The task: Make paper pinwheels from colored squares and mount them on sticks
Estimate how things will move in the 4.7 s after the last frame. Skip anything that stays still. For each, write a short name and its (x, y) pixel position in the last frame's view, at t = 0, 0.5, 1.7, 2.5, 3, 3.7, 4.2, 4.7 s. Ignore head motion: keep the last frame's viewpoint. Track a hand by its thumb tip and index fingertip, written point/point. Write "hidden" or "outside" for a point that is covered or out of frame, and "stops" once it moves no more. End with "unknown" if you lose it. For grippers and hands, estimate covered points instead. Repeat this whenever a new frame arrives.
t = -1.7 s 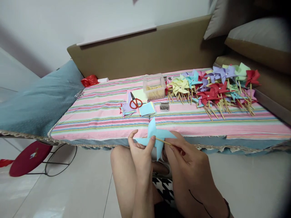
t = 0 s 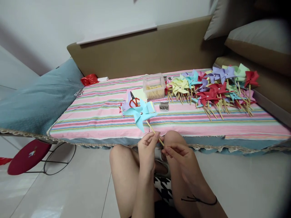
light blue paper pinwheel on a wooden stick: (141, 113) (143, 114) (149, 114) (213, 98) (234, 70) (238, 69) stops
left hand: (159, 133)/(161, 134) (161, 133)/(162, 134) (165, 133)/(167, 135) (177, 141)/(173, 131) unknown
right hand: (165, 147)/(164, 149) (164, 147)/(162, 151) (253, 164)/(247, 165) (215, 124)/(212, 125) (246, 77)/(248, 80) (200, 94)/(199, 95) (145, 115)/(142, 112) (145, 112)/(144, 114)

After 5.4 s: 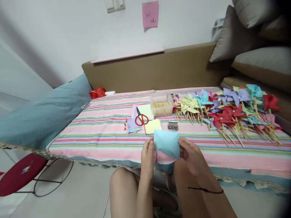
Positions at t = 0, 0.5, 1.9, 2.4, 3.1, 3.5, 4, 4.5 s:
light blue paper square with diagonal cuts: (167, 143) (171, 171) (171, 177) (171, 173) (177, 183) (179, 182) (179, 181) (179, 180)
left hand: (153, 142)/(156, 138) (171, 174)/(164, 165) (172, 180)/(165, 173) (172, 180)/(165, 170) (177, 183)/(173, 175) (179, 181)/(175, 173) (178, 178)/(176, 174) (179, 179)/(176, 176)
right hand: (178, 140)/(179, 146) (189, 170)/(186, 171) (202, 185)/(195, 163) (195, 184)/(187, 164) (196, 190)/(189, 191) (190, 182)/(191, 177) (185, 181)/(187, 182) (184, 179)/(186, 181)

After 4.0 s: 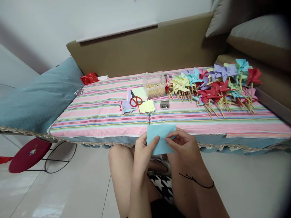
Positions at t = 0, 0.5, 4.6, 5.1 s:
left hand: (160, 136)/(159, 135) (161, 137)/(160, 136) (160, 134)/(147, 127) (160, 137)/(147, 127)

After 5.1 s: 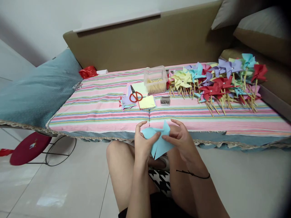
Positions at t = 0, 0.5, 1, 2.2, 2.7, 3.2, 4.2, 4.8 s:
light blue paper square with diagonal cuts: (161, 137) (161, 138) (161, 138) (165, 133) (166, 132) (166, 132) (164, 135) (164, 136)
left hand: (160, 133)/(146, 123) (161, 134)/(147, 123) (161, 134)/(148, 123) (155, 133)/(154, 130) (161, 136)/(167, 134) (164, 136)/(168, 133) (164, 134)/(149, 128) (165, 135)/(149, 128)
right hand: (163, 135)/(171, 120) (164, 136)/(171, 121) (164, 136)/(172, 121) (168, 130)/(178, 121) (167, 130)/(177, 120) (169, 131)/(177, 119) (166, 134)/(174, 120) (166, 134)/(174, 121)

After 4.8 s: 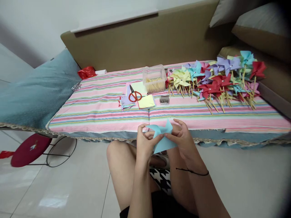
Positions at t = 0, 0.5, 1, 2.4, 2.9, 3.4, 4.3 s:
light blue paper square with diagonal cuts: (164, 135) (163, 135) (162, 136) (152, 130) (154, 128) (158, 127) (159, 127)
left hand: (164, 134)/(148, 127) (162, 133)/(149, 129) (162, 134)/(148, 127) (150, 128)/(139, 127) (153, 127)/(138, 127) (158, 129)/(143, 129) (159, 128)/(144, 129)
right hand: (165, 133)/(174, 120) (165, 132)/(174, 119) (164, 132)/(174, 118) (175, 130)/(169, 126) unknown

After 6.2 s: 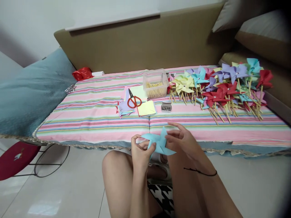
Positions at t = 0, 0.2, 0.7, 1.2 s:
light blue paper square with diagonal cuts: (159, 142) (153, 138) (152, 133) (151, 133)
left hand: (156, 142)/(141, 137) (150, 137)/(136, 136) (149, 131)/(138, 132) (148, 131)/(137, 133)
right hand: (167, 136)/(168, 124) (173, 111)/(172, 113) (164, 107)/(165, 111) (171, 108)/(171, 110)

